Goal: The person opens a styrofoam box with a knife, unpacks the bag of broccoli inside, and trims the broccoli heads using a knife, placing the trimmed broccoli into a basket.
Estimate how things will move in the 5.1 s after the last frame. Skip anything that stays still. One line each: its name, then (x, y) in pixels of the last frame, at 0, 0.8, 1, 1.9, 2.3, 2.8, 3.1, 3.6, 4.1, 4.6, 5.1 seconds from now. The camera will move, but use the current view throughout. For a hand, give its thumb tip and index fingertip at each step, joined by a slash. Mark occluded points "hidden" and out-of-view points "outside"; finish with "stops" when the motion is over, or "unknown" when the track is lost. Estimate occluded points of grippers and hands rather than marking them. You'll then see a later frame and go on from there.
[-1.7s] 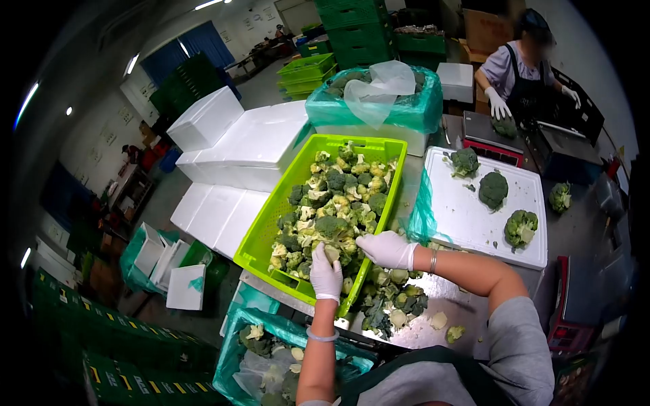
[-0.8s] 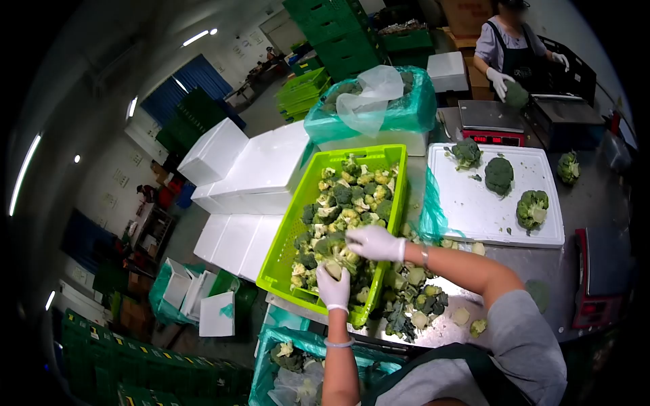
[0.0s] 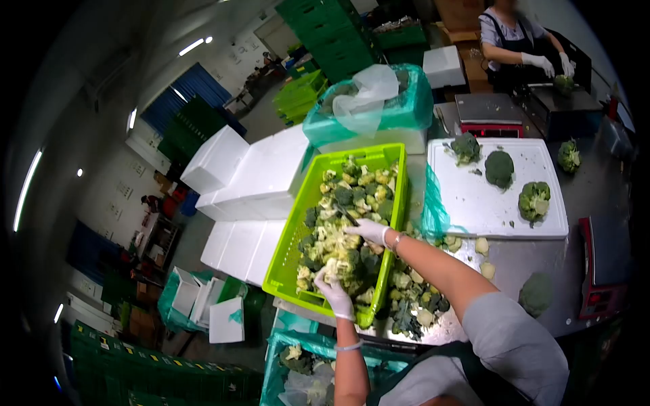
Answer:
knife with wooden handle: (351, 219) (375, 267) (377, 274) (346, 247) (333, 252) (338, 287) (337, 282) (340, 262) (359, 242) (377, 222) (396, 243)
yellowish broccoli head: (333, 241) (334, 238) (334, 238) (334, 238) (334, 238) (334, 238) (334, 238) (334, 238) (335, 247) (364, 246) (382, 255)
broccoli chunk with stalk: (340, 271) (354, 270) (354, 272) (338, 270) (320, 283) (321, 290) (325, 294) (276, 342) (292, 386) (304, 389) (242, 358)
left hand: (329, 273)/(322, 269) (361, 282)/(347, 281) (361, 281)/(349, 284) (328, 287)/(331, 275) (317, 300)/(319, 286) (315, 301)/(318, 293) (323, 297)/(329, 292) (273, 344)/(274, 334) (286, 393)/(286, 387) (296, 395)/(297, 388) (243, 372)/(243, 362)
right hand: (340, 231)/(343, 230) (390, 272)/(384, 262) (388, 285)/(391, 278) (349, 278)/(348, 248) (327, 255)/(325, 259) (354, 287)/(344, 281) (350, 281)/(344, 276) (345, 256)/(346, 248) (343, 250)/(339, 225) (378, 232)/(375, 237) (397, 250)/(389, 258)

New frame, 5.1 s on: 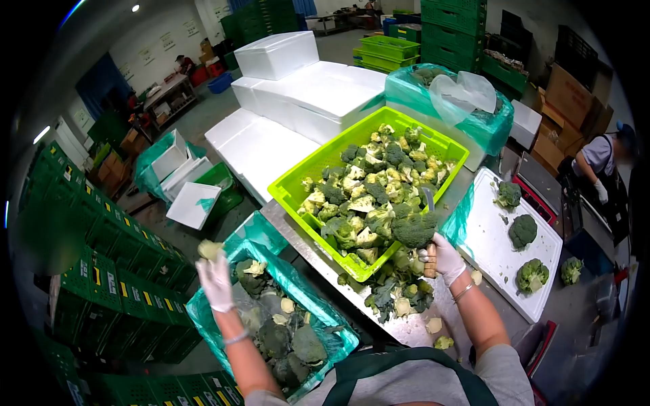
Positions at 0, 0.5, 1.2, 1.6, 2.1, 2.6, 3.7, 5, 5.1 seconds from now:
knife with wooden handle: (432, 225) (421, 239) (412, 257) (405, 268) (401, 272) (431, 248) (405, 266) (457, 232) (463, 243)
yellowish broccoli head: (414, 227) (386, 254) (391, 261) (374, 280) (374, 296) (408, 254) (386, 264) (347, 318) (373, 307)
left hand: (202, 266)/(207, 254) (356, 255)/(356, 225) (382, 276)/(378, 247) (372, 303)/(357, 275) (367, 307)/(362, 291) (344, 238)/(355, 225) (382, 275)/(370, 257) (337, 320)/(346, 307) (366, 315)/(366, 297)
right hand: (428, 232)/(417, 234) (407, 258)/(399, 250) (410, 265)/(394, 272) (392, 293)/(389, 273) (391, 299)/(386, 284) (426, 258)/(410, 251) (394, 283)/(398, 257) (442, 238)/(437, 233) (448, 249)/(444, 244)

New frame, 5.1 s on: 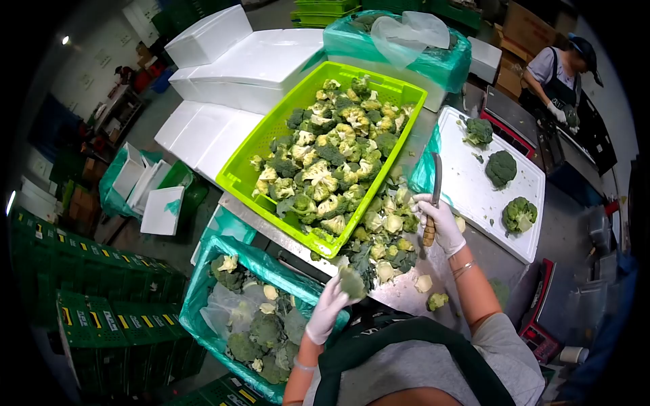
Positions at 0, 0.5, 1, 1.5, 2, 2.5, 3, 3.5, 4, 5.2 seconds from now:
knife with wooden handle: (437, 195) (436, 210) (441, 207) (447, 203) (363, 292) (328, 320) (244, 334) (251, 370) hidden (277, 280)
broad round broccoli head: hidden hidden hidden hidden (221, 275) (216, 304) (238, 351) (269, 343) hidden (228, 375)
left hand: (344, 294)/(342, 273) (356, 301)/(336, 274) (380, 277)/(368, 243) (317, 312)/(305, 304) (241, 279)/(215, 273) (227, 312)/(204, 309) (251, 369)/(230, 356) (264, 355)/(266, 348) (277, 337)/(270, 324) (231, 391)/(219, 377)
right hand: (420, 204)/(415, 199) (423, 219)/(420, 211) (404, 212)/(408, 195) (432, 207)/(426, 198) (358, 309)/(350, 308) (324, 334)/(320, 333) (243, 350)/(239, 336) (267, 373)/(261, 369) (248, 367)/(246, 355) (282, 291)/(278, 279)

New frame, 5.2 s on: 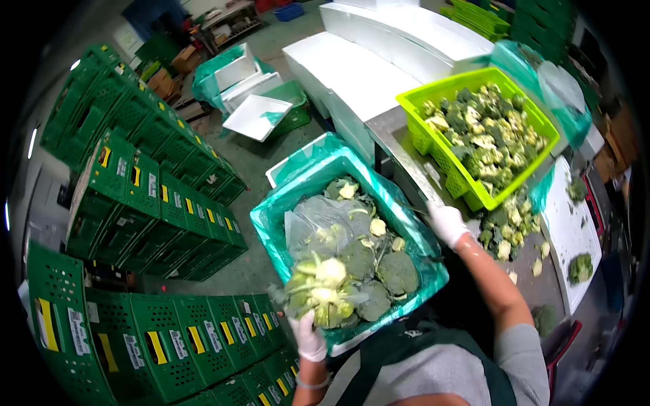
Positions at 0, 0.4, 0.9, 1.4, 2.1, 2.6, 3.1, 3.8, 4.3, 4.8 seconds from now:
knife with wooden handle: (421, 211) (404, 232) (372, 267) (381, 263) (363, 264) (421, 236) (463, 243) (565, 256) (501, 269) (415, 267)
broad round broccoli head: (321, 289) (331, 271) (328, 261) (333, 267) (356, 268) (409, 261) (454, 266) (576, 226) (599, 258) (599, 258)
left hand: (315, 310)/(303, 289) (318, 290)/(304, 269) (320, 280)/(301, 260) (324, 285)/(303, 261) (350, 282)/(316, 259) (395, 295)/(401, 270) (424, 295)/(399, 247) (414, 272)/(402, 256) (334, 275)/(302, 252) (301, 276)/(313, 257)
right hand: (420, 223)/(422, 211) (362, 259)/(362, 230) (390, 274)/(388, 265) (401, 261)/(398, 256) (366, 272)/(367, 257) (418, 246)/(396, 238) (458, 263)/(430, 248) (574, 252)/(564, 240) (503, 254)/(490, 249) (410, 277)/(400, 270)

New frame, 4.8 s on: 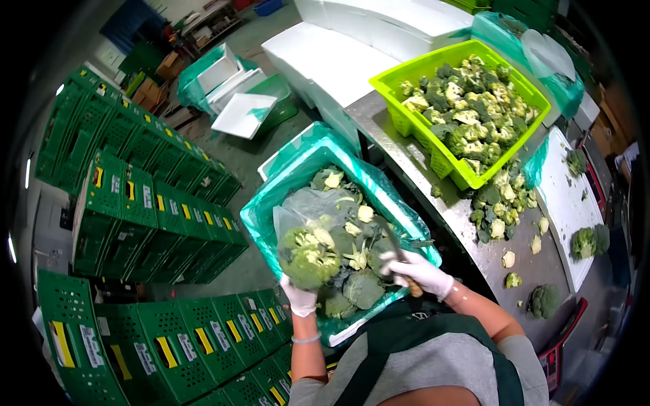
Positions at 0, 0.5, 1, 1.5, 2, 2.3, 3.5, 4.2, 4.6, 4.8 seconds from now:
knife with wooden handle: (399, 255) (373, 252) (380, 251) (356, 256) (346, 269) (374, 228) hidden (368, 228) (366, 241) (365, 247)
large broccoli head: (310, 258) (364, 270) (362, 273) (337, 285) (312, 286) (317, 292) (354, 291) (350, 282) (335, 259) (321, 256)
left hand: (286, 271)/(298, 252) (351, 278)/(353, 259) (350, 285)/(348, 268) (333, 297)/(313, 287) (311, 296)/(287, 277) (314, 300)/(292, 277) (330, 290)/(333, 270) (325, 296)/(330, 266) (332, 266)/(316, 255) (318, 262)/(304, 252)
right hand: (393, 265)/(385, 258) (376, 269)/(367, 247) (396, 258)/(392, 254) (367, 252)/(368, 250) (372, 252)/(370, 248) (378, 228)/(379, 222) (355, 277)/(350, 254) (366, 256)/(356, 230) (363, 291)/(367, 286) (362, 292)/(360, 271)

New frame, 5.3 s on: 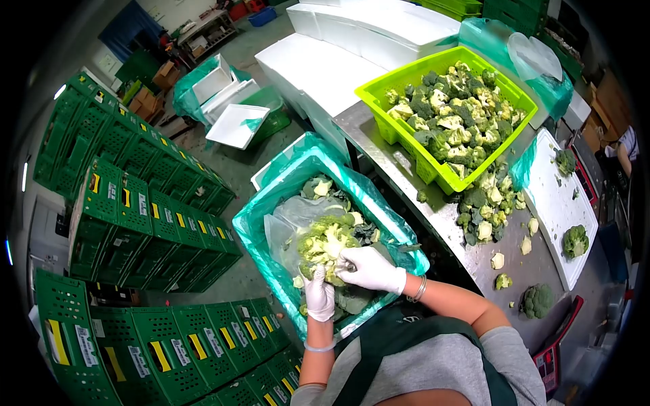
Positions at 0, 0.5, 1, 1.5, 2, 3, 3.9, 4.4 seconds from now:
knife with wooden handle: (346, 265) (421, 228) (547, 228) (465, 251) (396, 253) (371, 262) (371, 230) (361, 281)
large broccoli head: (329, 250) (455, 230) (556, 196) (564, 181) stops
leafy broccoli head: hidden hidden (339, 251) (329, 249) (298, 248) (347, 264) (299, 278) (305, 262)
left hand: (318, 266)/(310, 253) (401, 273)/(394, 245) (424, 284)/(421, 267) (335, 262)/(311, 244) (287, 268)/(291, 256) (340, 279)/(339, 266) (302, 299)/(281, 279) (309, 284)/(284, 268)
right hand: (337, 270)/(346, 263) (426, 239)/(402, 231) (561, 217)/(551, 208) (458, 247)/(448, 242) (390, 266)/(382, 263) (387, 261)/(385, 253) (369, 232)/(372, 223) (360, 273)/(359, 286)

